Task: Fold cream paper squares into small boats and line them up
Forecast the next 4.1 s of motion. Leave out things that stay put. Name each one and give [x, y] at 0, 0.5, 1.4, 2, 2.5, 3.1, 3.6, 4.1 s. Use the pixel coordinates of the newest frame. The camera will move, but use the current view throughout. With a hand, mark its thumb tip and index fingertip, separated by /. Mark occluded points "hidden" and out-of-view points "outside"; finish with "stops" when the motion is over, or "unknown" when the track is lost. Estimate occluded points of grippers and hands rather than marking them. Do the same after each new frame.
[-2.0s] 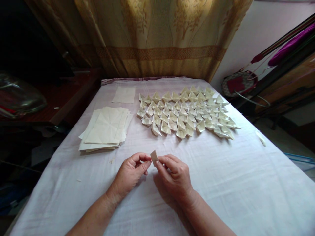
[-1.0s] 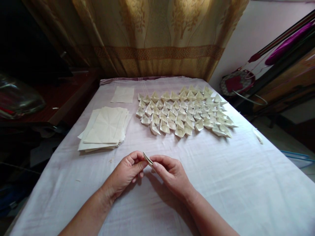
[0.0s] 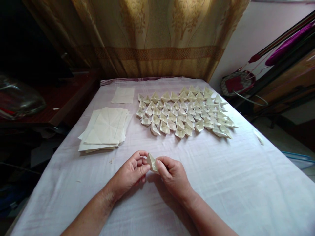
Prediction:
cream paper boat: [152, 163] [151, 162] [149, 166] [149, 166] [150, 168] [146, 161] [153, 163] [153, 164]
left hand: [153, 164]/[150, 157] [153, 160]/[150, 163] [150, 168]/[151, 161] [151, 169]/[153, 164] [154, 167]/[151, 159] [145, 158]/[147, 154] [147, 164]/[147, 154] [146, 164]/[149, 167]
right hand: [157, 161]/[155, 172] [154, 164]/[152, 165] [153, 167]/[154, 168] [154, 164]/[154, 167] [155, 164]/[152, 164] [155, 164]/[153, 165] [163, 160]/[158, 163] [161, 162]/[157, 163]

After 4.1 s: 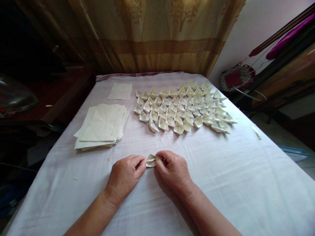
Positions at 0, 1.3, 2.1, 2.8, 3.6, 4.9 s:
cream paper boat: [151, 161] [150, 157] [150, 164] [150, 160] [150, 157] [208, 129]
left hand: [144, 161]/[147, 164] [151, 162]/[150, 150] [144, 166]/[142, 172] [144, 161]/[147, 159] [146, 158]/[146, 147] [144, 156]/[145, 151]
right hand: [159, 159]/[155, 160] [155, 157]/[149, 156] [155, 161]/[152, 164] [156, 157]/[154, 158] [155, 164]/[153, 166] [183, 139]/[179, 138]

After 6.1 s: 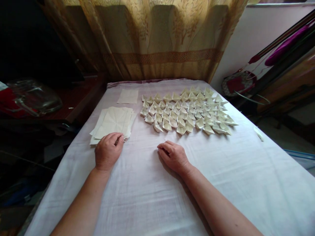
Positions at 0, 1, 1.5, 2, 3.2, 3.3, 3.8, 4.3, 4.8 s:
cream paper square: [114, 123] [128, 125] [148, 158] [153, 156] [155, 162] [153, 162] [152, 166] [159, 161] [159, 161]
left hand: [121, 136]/[123, 136] [131, 143]/[132, 141] [135, 178]/[143, 181] [149, 177]/[156, 169] [144, 173]/[146, 159] [142, 171]/[139, 149] [149, 177]/[149, 156] [145, 173]/[151, 172] [149, 170]/[148, 170]
right hand: [160, 149]/[157, 149] [165, 144]/[165, 131] [169, 161]/[165, 163] [165, 171]/[165, 177] [167, 158]/[171, 166] [166, 157]/[167, 161] [166, 164]/[162, 150] [169, 167]/[167, 167] [172, 166]/[172, 174]

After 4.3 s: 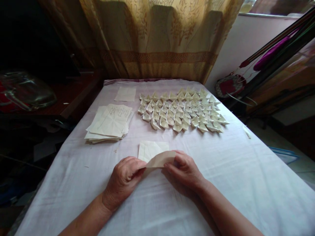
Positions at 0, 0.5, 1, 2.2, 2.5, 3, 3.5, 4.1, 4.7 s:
left hand: [143, 168]/[149, 167] [147, 165]/[145, 166] [151, 161]/[155, 154] [158, 172]/[160, 157] [159, 171]/[159, 157] [158, 169]/[160, 157] [157, 171]/[161, 157] [151, 180]/[159, 166] [136, 180]/[144, 166]
right hand: [166, 162]/[163, 162] [168, 162]/[168, 170] [169, 158]/[167, 149] [167, 156]/[165, 160] [167, 156]/[165, 161] [162, 160]/[165, 159] [169, 161]/[171, 158] stops

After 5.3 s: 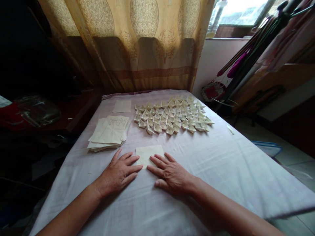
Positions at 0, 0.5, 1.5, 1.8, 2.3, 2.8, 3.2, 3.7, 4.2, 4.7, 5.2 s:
left hand: [135, 174]/[143, 168] [134, 177]/[141, 168] [148, 164]/[149, 167] [147, 167]/[152, 166] [146, 177]/[148, 171] [142, 164]/[141, 168] [146, 172]/[150, 162] [147, 172]/[150, 162] [146, 173]/[150, 162] [145, 173]/[152, 163] [137, 181]/[145, 167]
right hand: [153, 186]/[146, 167] [170, 178]/[162, 166] [165, 165]/[159, 157] [165, 165]/[160, 163] [161, 170]/[158, 171] [159, 155]/[158, 153] [158, 153]/[156, 145] [158, 152]/[156, 148] [157, 164]/[155, 166] [156, 168]/[153, 164] [160, 164]/[156, 162]

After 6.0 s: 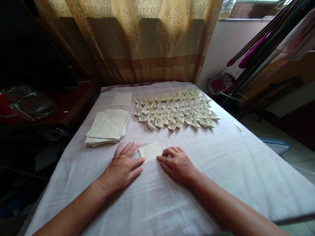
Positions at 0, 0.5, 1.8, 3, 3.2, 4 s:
left hand: [140, 167]/[145, 160] [143, 160]/[143, 164] [143, 151]/[143, 144] [147, 165]/[150, 153] [149, 162]/[150, 160] [145, 154]/[147, 147]
right hand: [161, 161]/[156, 158] [158, 158]/[157, 158] [159, 153]/[160, 133] [155, 158]/[152, 158] [157, 157]/[154, 159] [154, 148]/[156, 152]

